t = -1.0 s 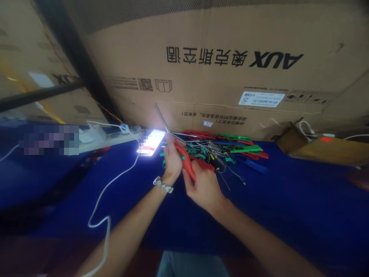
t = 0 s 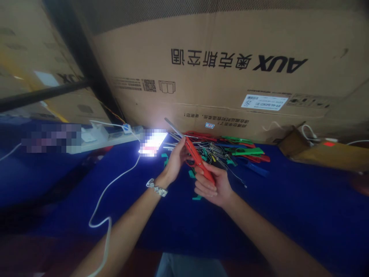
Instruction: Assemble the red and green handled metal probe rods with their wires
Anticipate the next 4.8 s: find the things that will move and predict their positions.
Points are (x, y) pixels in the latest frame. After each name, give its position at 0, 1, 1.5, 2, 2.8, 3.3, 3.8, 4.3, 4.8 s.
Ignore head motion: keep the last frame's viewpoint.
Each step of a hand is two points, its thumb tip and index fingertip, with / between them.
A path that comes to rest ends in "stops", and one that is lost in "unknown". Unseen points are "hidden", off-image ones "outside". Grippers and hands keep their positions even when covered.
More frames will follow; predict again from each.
red utility lighter with metal rod: (194, 155) (195, 154) (195, 155) (196, 154) (193, 152) (197, 153) (199, 155) (201, 155) (203, 155)
left hand: (188, 137)/(195, 148) (196, 145)/(197, 148) (201, 146)/(201, 150) (200, 147)/(202, 148) (189, 140)/(194, 140) (190, 142)/(196, 137) (196, 145)/(201, 140) (200, 145)/(205, 144) (204, 149)/(205, 150)
right hand: (201, 161)/(202, 175) (196, 162)/(195, 165) (197, 158)/(196, 163) (196, 157)/(191, 157) (195, 160)/(192, 157) (197, 160)/(195, 154) (197, 158)/(197, 154) (197, 157)/(193, 157) (198, 157)/(196, 161)

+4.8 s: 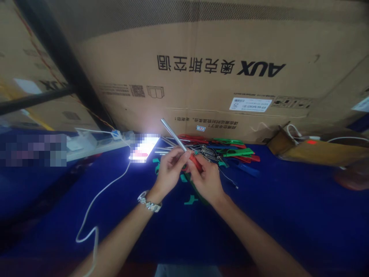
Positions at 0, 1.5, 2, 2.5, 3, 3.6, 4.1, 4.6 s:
red utility lighter with metal rod: (192, 158) (177, 161) (178, 165) (180, 172) (175, 170) (168, 171) (175, 172) (171, 167)
black and yellow screwdriver: (205, 162) (205, 162) (205, 162) (205, 162) (205, 162) (207, 162) (203, 155) (182, 167)
left hand: (192, 153)/(194, 154) (176, 141)/(178, 151) (174, 142)/(175, 153) (179, 144)/(178, 156) (173, 141)/(171, 153) (167, 143)/(167, 154) (164, 148)/(173, 157) (160, 149)/(170, 161)
right hand: (187, 162)/(187, 165) (182, 167)/(180, 176) (182, 168)/(184, 176) (208, 171)/(208, 182) (204, 189)/(203, 190) (207, 168)/(210, 168) (201, 160)/(205, 161) (172, 174)/(176, 173)

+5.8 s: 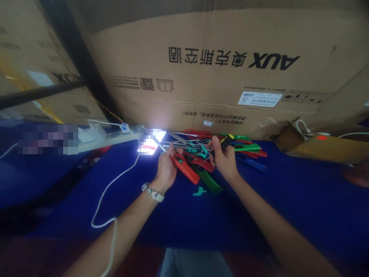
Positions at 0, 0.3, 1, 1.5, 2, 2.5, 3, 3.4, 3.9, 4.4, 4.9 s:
red utility lighter with metal rod: (178, 161) (178, 163) (175, 166) (174, 164) (170, 162) (171, 163) (170, 162) (171, 162) (181, 169) (182, 168) (184, 169)
black and yellow screwdriver: (223, 143) (218, 151) (218, 149) (226, 150) (229, 151) (228, 153) (229, 151) (233, 152) (230, 152) (231, 149) (229, 149)
left hand: (173, 140)/(172, 157) (173, 139)/(175, 156) (165, 148)/(164, 161) (163, 147)/(162, 158) (158, 146)/(157, 156) (159, 145)/(157, 157) (158, 146)/(156, 157) (159, 143)/(158, 156) (187, 140)/(185, 148) (189, 142)/(187, 150) (190, 141)/(190, 148)
right hand: (215, 136)/(208, 150) (203, 146)/(204, 152) (203, 144)/(205, 150) (209, 148)/(211, 156) (212, 148)/(213, 156) (208, 150)/(210, 158) (209, 145)/(211, 157) (211, 145)/(211, 155) (216, 140)/(212, 147) (216, 138)/(213, 146) (215, 137)/(210, 145)

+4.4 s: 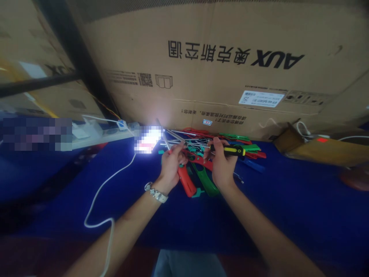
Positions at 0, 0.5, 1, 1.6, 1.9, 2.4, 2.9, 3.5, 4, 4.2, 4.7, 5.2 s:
red utility lighter with metal rod: (180, 168) (182, 169) (182, 167) (182, 167) (182, 167) (183, 169) (184, 169) (183, 169) (184, 169) (184, 169) (179, 166) (167, 158)
black and yellow screwdriver: (231, 150) (228, 149) (232, 147) (234, 146) (236, 145) (238, 144) (239, 142) (239, 141) (239, 140) (236, 135) (240, 137) (227, 145)
left hand: (188, 141)/(185, 149) (189, 140)/(189, 147) (190, 140)/(187, 150) (191, 141)/(188, 152) (193, 141)/(189, 152) (194, 142)/(190, 153) (196, 144)/(191, 154) (195, 144)/(191, 154) (196, 146)/(191, 154) (197, 146)/(190, 154) (177, 142)/(171, 154) (158, 139)/(153, 150)
right hand: (216, 137)/(212, 146) (215, 136)/(210, 145) (218, 135)/(215, 144) (219, 134)/(215, 143) (220, 133)/(215, 143) (221, 134)/(218, 143) (223, 132)/(219, 143) (224, 131)/(220, 143) (222, 131)/(218, 142) (220, 129)/(217, 140) (221, 130)/(218, 142) (207, 141)/(208, 154)

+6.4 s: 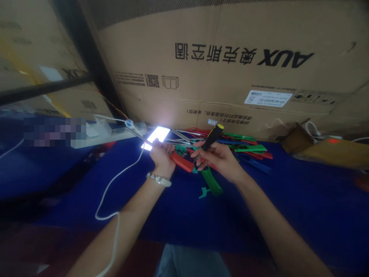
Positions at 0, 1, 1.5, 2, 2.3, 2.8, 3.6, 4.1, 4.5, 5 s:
red utility lighter with metal rod: (171, 156) (177, 151) (173, 151) (176, 152) (176, 149) (178, 148) (176, 154) (171, 152) stops
black and yellow screwdriver: (212, 138) (220, 134) (220, 137) (219, 133) (212, 128) (221, 128) (218, 134) (225, 142) (215, 133) (201, 161)
left hand: (160, 138)/(158, 148) (164, 134)/(165, 145) (159, 134)/(161, 145) (161, 133)/(163, 146) (157, 132)/(164, 143) (159, 126)/(167, 139) (154, 125)/(165, 144) (151, 130)/(159, 143) (154, 126)/(163, 143) (153, 127)/(161, 143)
right hand: (198, 151)/(195, 147) (202, 147)/(210, 151) (201, 150)/(200, 147) (199, 144)/(210, 150) (202, 145)/(203, 145) (204, 144)/(210, 145) (198, 149)/(210, 155) (200, 153)/(199, 153) (196, 148)/(206, 156) (198, 165)/(204, 170)

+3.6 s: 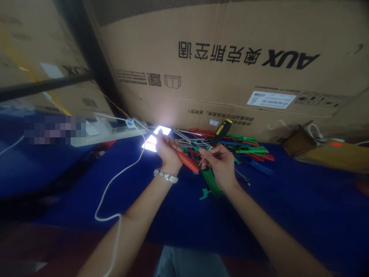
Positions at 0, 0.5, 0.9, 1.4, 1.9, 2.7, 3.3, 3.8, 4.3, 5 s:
red utility lighter with metal rod: (178, 154) (172, 152) (175, 153) (173, 153) (183, 150) (180, 152) (190, 148) (200, 149) (199, 151) (196, 158)
black and yellow screwdriver: (220, 135) (228, 143) (217, 134) (203, 161) hidden hidden hidden hidden hidden hidden
left hand: (155, 124)/(167, 144) (152, 129)/(161, 143) (156, 126)/(165, 143) (154, 127)/(163, 143) (165, 125)/(176, 139) (147, 125)/(175, 145) (182, 127)/(192, 136) (203, 144)/(201, 145) (199, 139)/(201, 142) (197, 134)/(202, 140)
right hand: (200, 150)/(212, 156) (203, 154)/(200, 154) (198, 148)/(207, 156) (200, 166)/(205, 171) (190, 161)/(191, 152) (187, 165)/(188, 168) (193, 158)/(191, 150) (198, 156)/(192, 155) (197, 153)/(191, 160) (198, 150)/(188, 154)

